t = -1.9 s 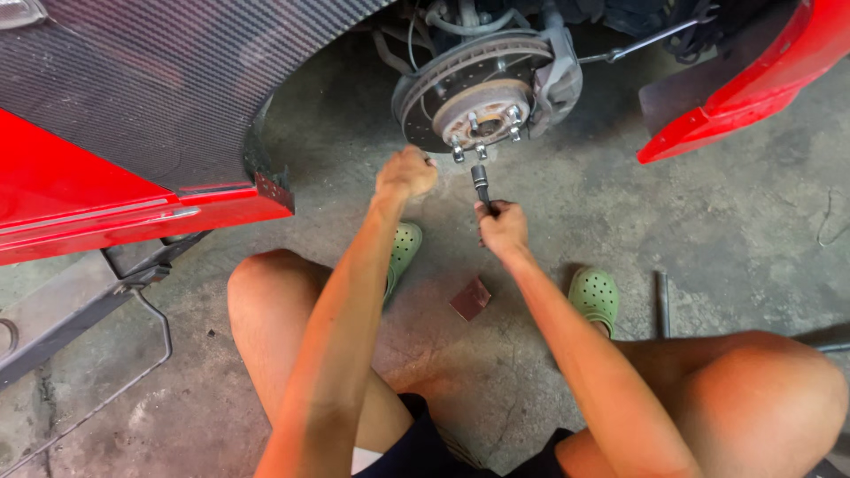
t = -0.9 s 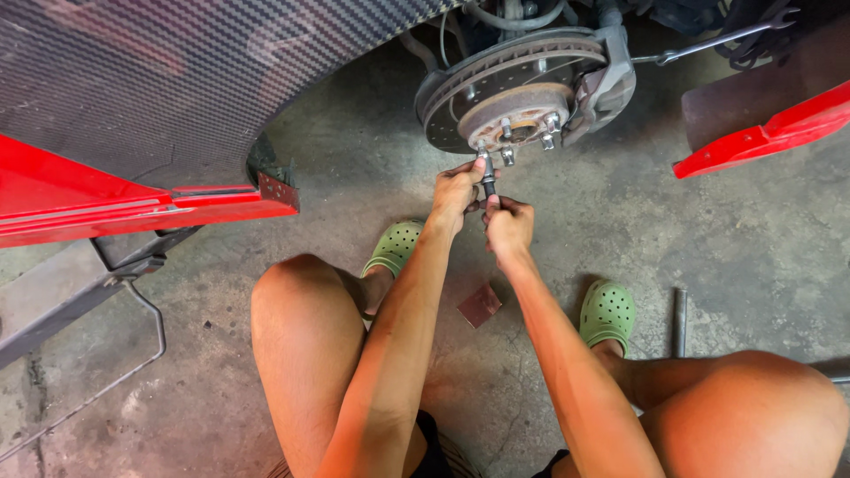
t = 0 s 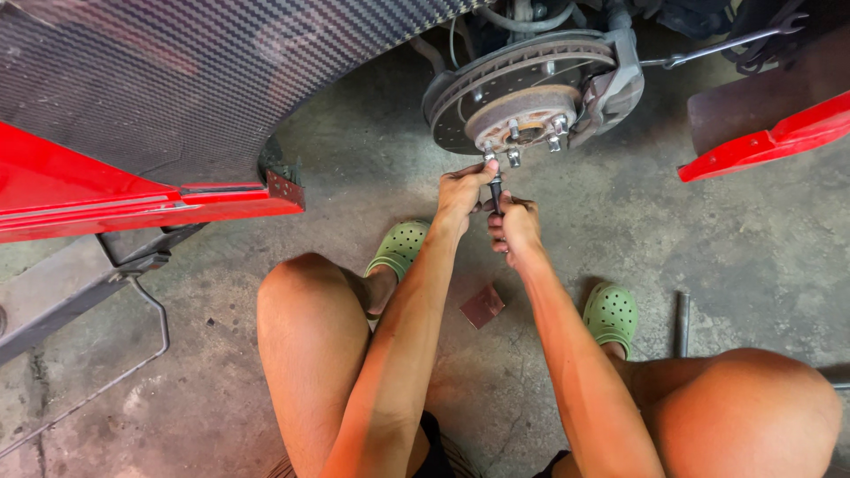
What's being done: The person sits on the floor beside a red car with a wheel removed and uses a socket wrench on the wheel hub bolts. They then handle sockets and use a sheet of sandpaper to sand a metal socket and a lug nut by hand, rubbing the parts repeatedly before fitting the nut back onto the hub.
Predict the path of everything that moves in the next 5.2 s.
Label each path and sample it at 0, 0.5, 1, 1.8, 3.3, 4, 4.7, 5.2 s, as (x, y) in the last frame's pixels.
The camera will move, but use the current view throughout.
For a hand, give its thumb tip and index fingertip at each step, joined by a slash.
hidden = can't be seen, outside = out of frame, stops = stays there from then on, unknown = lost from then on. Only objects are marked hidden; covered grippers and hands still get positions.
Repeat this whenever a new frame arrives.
socket with black extension bar: (497, 195) (490, 204) (494, 211) (496, 211) (614, 231) (629, 395) (637, 383) (655, 364)
chrome lug nut: (490, 157) (485, 162) (485, 161) (486, 164) (603, 215) (623, 386) (619, 371) (607, 352)
chrome lug nut: hidden hidden hidden hidden (569, 237) (583, 394) (601, 386) (524, 322)
left hand: (499, 156)/(499, 160) (500, 167)/(496, 174) (487, 165)/(503, 163) (494, 169)/(495, 179) (624, 253)/(628, 215) (658, 418)/(671, 370) (677, 414)/(694, 353) (623, 371)/(626, 362)
right hand: (503, 191)/(489, 208) (492, 197)/(493, 212) (497, 200)/(483, 207) (491, 223)/(489, 228) (607, 257)/(609, 243) (608, 386)/(613, 368) (604, 390)/(625, 374) (650, 360)/(660, 343)

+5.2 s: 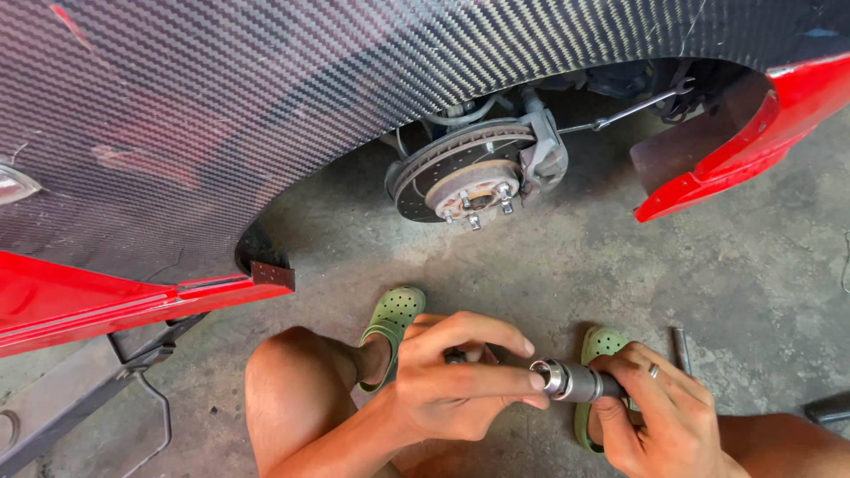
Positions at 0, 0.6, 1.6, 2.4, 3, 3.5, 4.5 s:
socket with black extension bar: (587, 384) (587, 384) (624, 372) (618, 370) (616, 368) (617, 370) (620, 373)
chrome lug nut: (545, 377) (547, 381) (567, 377) (558, 370) (557, 369) (561, 370) (565, 371)
left hand: (547, 391)/(536, 380) (546, 403)/(527, 382) (534, 383)/(546, 360) (531, 373)/(532, 356) (532, 376)/(527, 352) (528, 378)/(533, 355) (552, 395)/(537, 366)
right hand: (599, 383)/(604, 366) (599, 378)/(608, 363) (640, 349)/(642, 344) (643, 358)/(642, 347) (637, 357)/(638, 348) (631, 363)/(634, 350) (621, 371)/(630, 359)

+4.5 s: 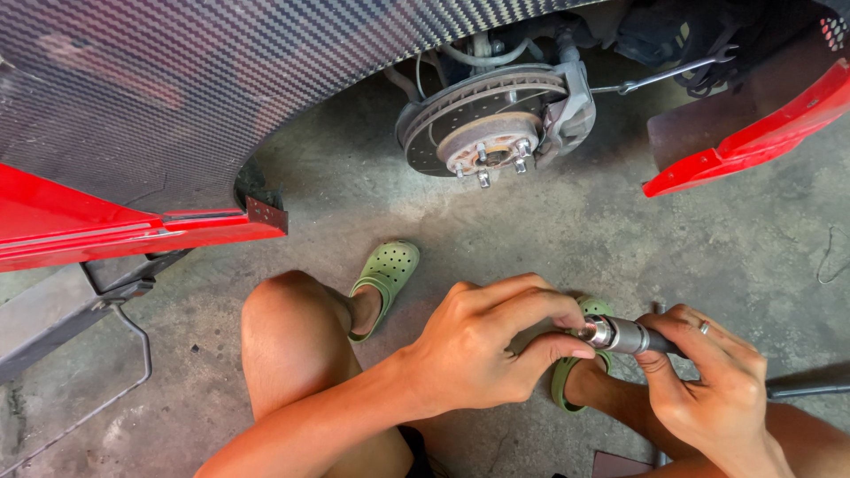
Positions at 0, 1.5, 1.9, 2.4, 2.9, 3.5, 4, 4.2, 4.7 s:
socket with black extension bar: (637, 337) (561, 363) (588, 354) (588, 358) (591, 359) (598, 350) (591, 357) (587, 359) (573, 363)
chrome lug nut: (590, 331) hidden hidden hidden hidden (489, 317) (487, 321) (485, 318) hidden
left hand: (586, 352)/(575, 322) (429, 299)/(440, 287) (433, 294)/(445, 283) (434, 291)/(448, 280) (432, 292)/(450, 282) (431, 296)/(445, 285) (445, 298)/(448, 295) (441, 295)/(443, 293) (440, 293)/(440, 290)
right hand: (638, 336)/(651, 325) (575, 399)/(574, 400) (604, 387)/(602, 382) (607, 390)/(610, 383) (611, 392)/(615, 383) (614, 383)/(613, 373) (605, 394)/(598, 383) (601, 396)/(592, 382) (591, 397)/(583, 387)

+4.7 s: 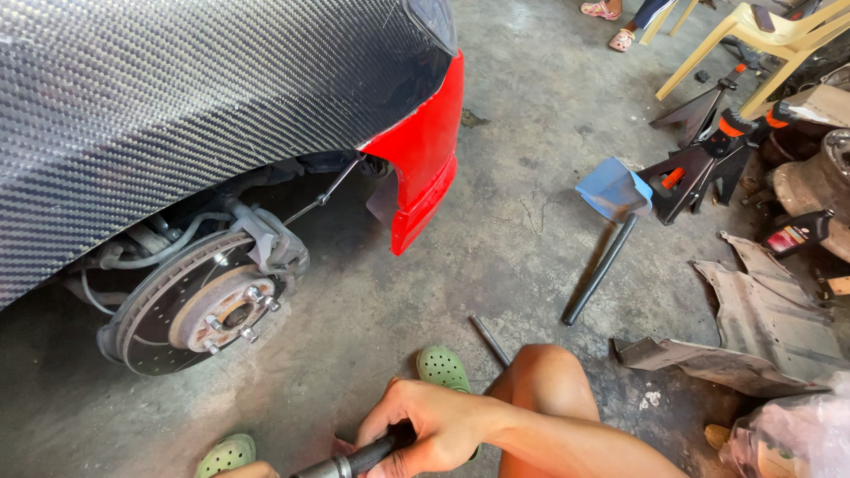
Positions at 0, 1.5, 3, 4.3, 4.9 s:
socket with black extension bar: (352, 463) (391, 403) (386, 390) (399, 390) (408, 344)
chrome lug nut: hidden (358, 392) (250, 461) outside (294, 419)
left hand: (265, 477)/(264, 475) (329, 473)/(287, 469) outside/(256, 435) outside/(313, 446) (301, 431)/(299, 405)
right hand: outside/(375, 475) (401, 372)/(380, 416) (394, 400)/(384, 377) (410, 395)/(400, 391) (416, 339)/(396, 329)

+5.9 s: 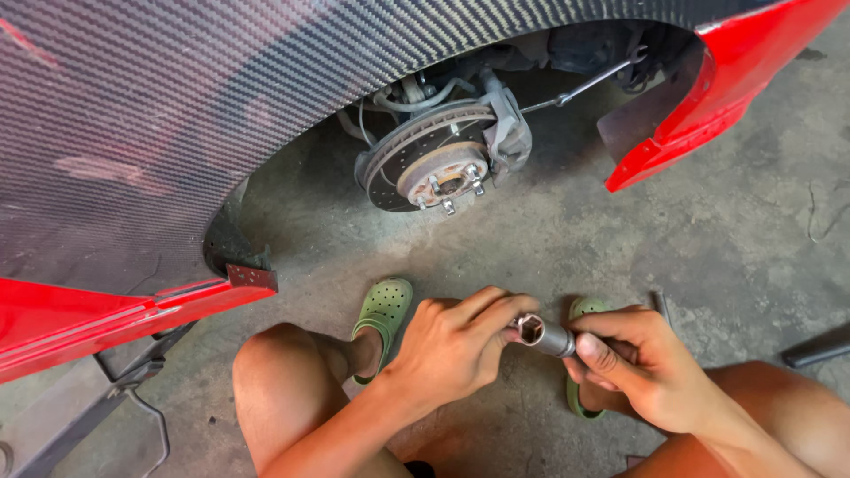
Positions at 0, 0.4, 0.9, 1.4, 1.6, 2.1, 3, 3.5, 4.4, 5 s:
socket with black extension bar: (558, 341) (561, 312) (552, 325) (534, 276) (480, 246) (456, 230) stops
chrome lug nut: (513, 325) (486, 283) (513, 300) (510, 242) (461, 221) (440, 194) (437, 190) stops
chrome lug nut: hidden (429, 315) (456, 318) hidden hidden hidden hidden hidden hidden hidden
left hand: (510, 334)/(529, 308) (493, 301)/(483, 270) (523, 325)/(520, 279) (479, 379)/(454, 361) (471, 391)/(470, 378) (463, 361)/(470, 356) (477, 354)/(482, 353) stops
right hand: (563, 345)/(571, 363) (561, 327)/(566, 304) (559, 338)/(554, 339) (526, 296)/(521, 286) (480, 265)/(489, 264) (445, 231)/(452, 238) (451, 219)/(449, 227) (453, 220)/(451, 229) (453, 221)/(449, 228) (445, 219)/(450, 225)

